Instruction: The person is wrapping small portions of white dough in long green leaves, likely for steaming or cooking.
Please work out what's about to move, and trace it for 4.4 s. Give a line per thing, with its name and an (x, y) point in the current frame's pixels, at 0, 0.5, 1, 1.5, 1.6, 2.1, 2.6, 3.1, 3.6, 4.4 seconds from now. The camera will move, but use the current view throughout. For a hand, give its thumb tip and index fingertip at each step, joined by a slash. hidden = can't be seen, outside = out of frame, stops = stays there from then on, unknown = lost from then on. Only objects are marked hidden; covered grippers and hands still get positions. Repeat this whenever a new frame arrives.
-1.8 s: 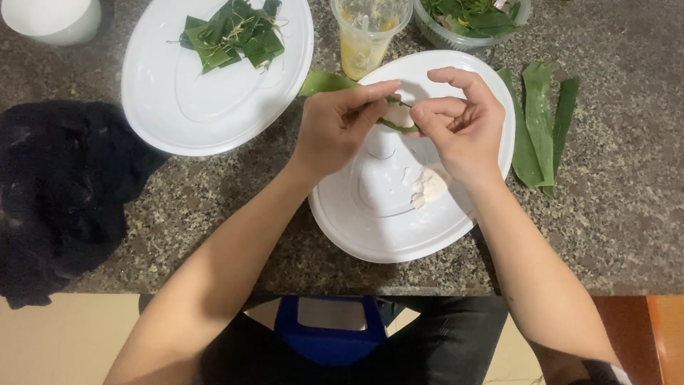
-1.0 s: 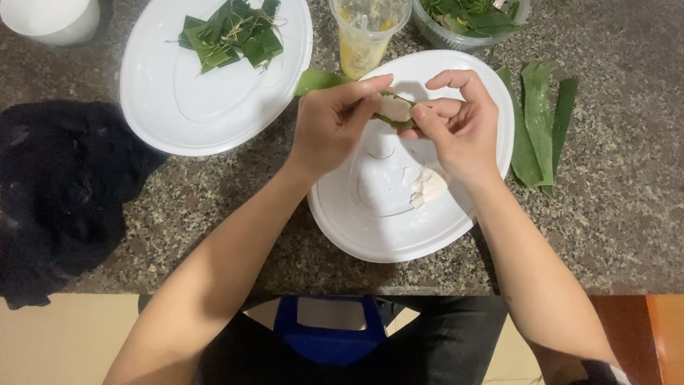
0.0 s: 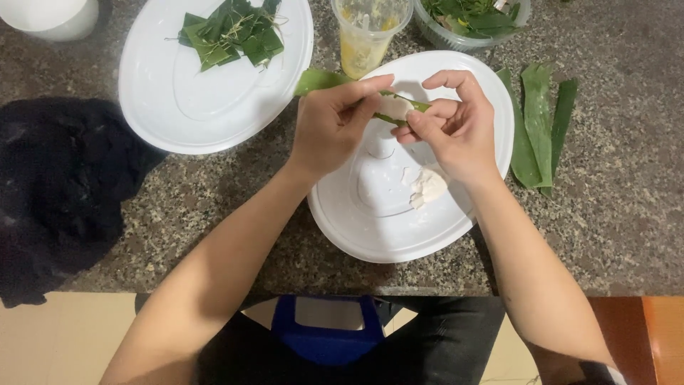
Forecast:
green leaf strip with white dough: (369, 97) (368, 98) (371, 100) (368, 103) (370, 104) (371, 103) (366, 98) (380, 111) (413, 110) (432, 95)
white plastic spoon: hidden hidden hidden hidden hidden (369, 21) (369, 21) (369, 21) (369, 21) (344, 1)
left hand: (376, 96)/(387, 81) (376, 98)/(389, 82) (377, 100)/(390, 81) (383, 111)/(399, 90) (386, 115)/(402, 94) (381, 111)/(397, 89) (379, 98)/(389, 79) (379, 122)/(407, 82) (369, 81)/(364, 66) outside
right hand: (410, 114)/(426, 91) (409, 113)/(419, 88) (407, 120)/(420, 90) (412, 110)/(422, 90) (412, 109)/(425, 92) (443, 84)/(432, 84) (449, 85)/(446, 94) (429, 100)/(420, 94) (407, 108)/(401, 125) (430, 88)/(429, 118)

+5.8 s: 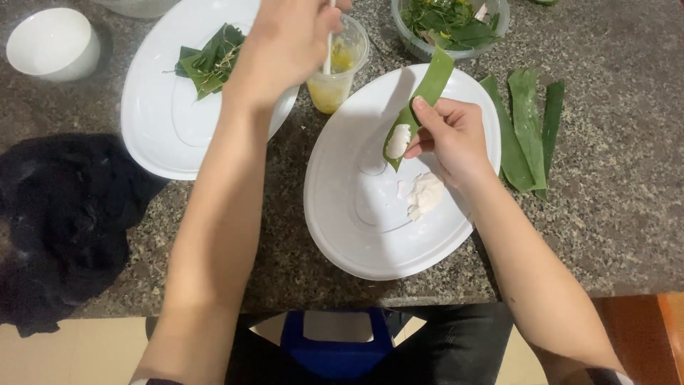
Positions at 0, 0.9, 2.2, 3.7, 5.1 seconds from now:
green leaf strip with white dough: (417, 109) (422, 108) (432, 104) (407, 119) (423, 109)
white plastic spoon: (329, 45) hidden (375, 110) (312, 46) (371, 115)
right hand: (416, 100)/(413, 126) (419, 100)/(409, 119) (441, 87)/(430, 103) (412, 105)/(395, 124) (427, 99)/(421, 109)

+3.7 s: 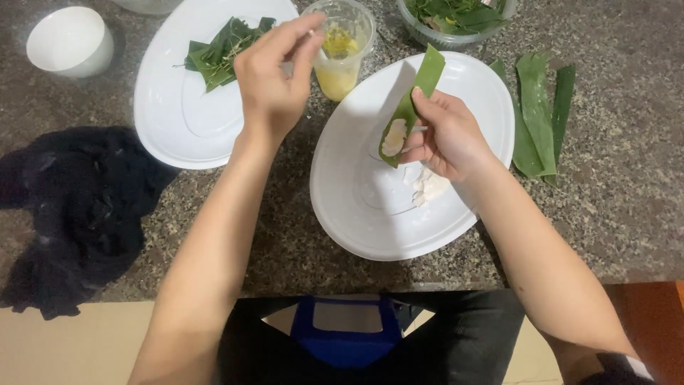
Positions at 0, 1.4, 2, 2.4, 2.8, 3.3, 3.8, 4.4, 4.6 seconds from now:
green leaf strip with white dough: (411, 106) (427, 94) (432, 93) (434, 92) (420, 99) (416, 103) (416, 103) (413, 106) (406, 112)
white plastic spoon: (315, 32) (372, 100) (367, 86) (359, 79) (285, 38) (279, 20) (305, 50) (313, 58) (313, 58)
left hand: (313, 37)/(320, 18) (314, 82)/(304, 81) (305, 73)/(295, 74) (295, 68)/(287, 67) (236, 23)/(234, 24) (236, 26)/(240, 26) (259, 35)/(262, 28) (388, 147)/(383, 123) (374, 114)/(385, 101)
right hand: (416, 91)/(400, 111) (431, 84)/(425, 94) (442, 79)/(428, 80) (444, 78)/(428, 79) (428, 86)/(421, 92) (424, 90)/(410, 89) (425, 90)/(411, 91) (420, 93)/(403, 95) (412, 100)/(396, 97)

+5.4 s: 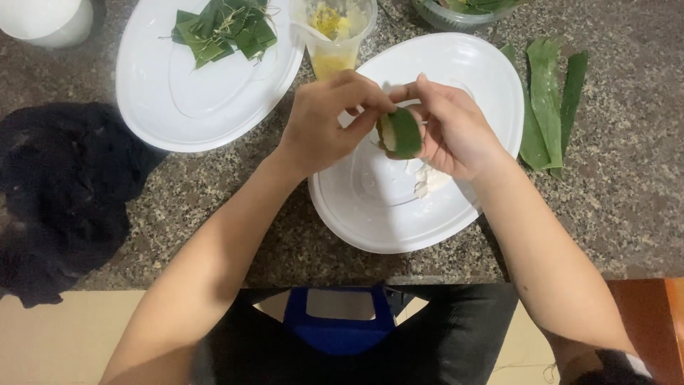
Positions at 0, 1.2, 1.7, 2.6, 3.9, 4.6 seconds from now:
green leaf strip with white dough: (402, 132) (407, 142) (399, 144) (389, 109) (380, 114) (375, 106)
left hand: (380, 106)/(390, 106) (376, 128)/(394, 130) (391, 116)/(383, 111) (372, 97)/(375, 82) (389, 117)/(392, 113) (388, 114)/(395, 100)
right hand: (422, 79)/(390, 98) (400, 109)/(379, 101) (391, 152)/(372, 93) (404, 113)/(413, 72) (398, 119)/(406, 81) (401, 105)/(421, 74)

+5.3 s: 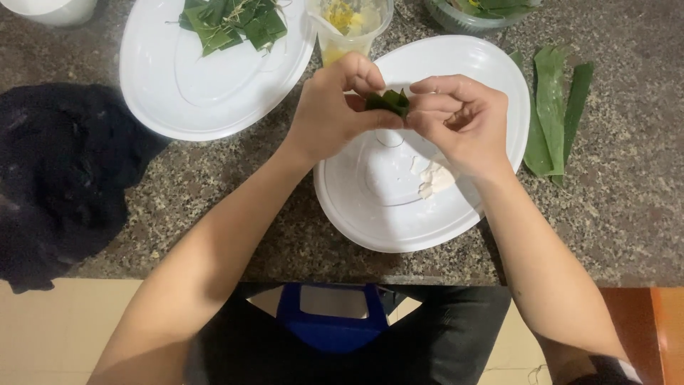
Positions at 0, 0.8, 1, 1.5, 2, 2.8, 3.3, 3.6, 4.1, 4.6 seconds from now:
left hand: (403, 121)/(378, 94) (401, 120)/(399, 91) (402, 120)/(392, 99) (402, 115)/(399, 95) (396, 107)/(393, 91) (398, 110)/(396, 93) (398, 110)/(387, 97) (399, 114)/(385, 100) (401, 114)/(386, 99) (402, 115)/(396, 90)
right hand: (412, 112)/(414, 90) (406, 113)/(414, 85) (406, 113)/(414, 85) (409, 109)/(420, 84) (416, 104)/(429, 74) (411, 105)/(421, 72) (411, 104)/(426, 73) (410, 102)/(422, 65) (411, 104)/(430, 64) (411, 108)/(422, 73)

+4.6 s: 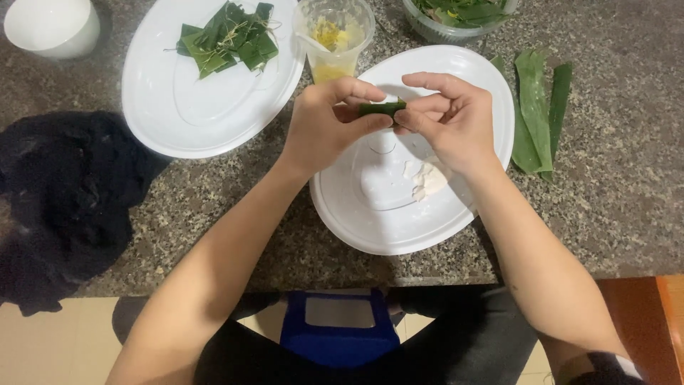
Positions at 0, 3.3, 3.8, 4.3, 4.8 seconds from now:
green leaf strip with white dough: (382, 110) (462, 66) (454, 63) (466, 65) (455, 84)
right hand: (397, 115)/(405, 82) (481, 67)/(472, 71) (475, 67)/(464, 68) (486, 73)/(480, 71) (472, 88)/(470, 89)

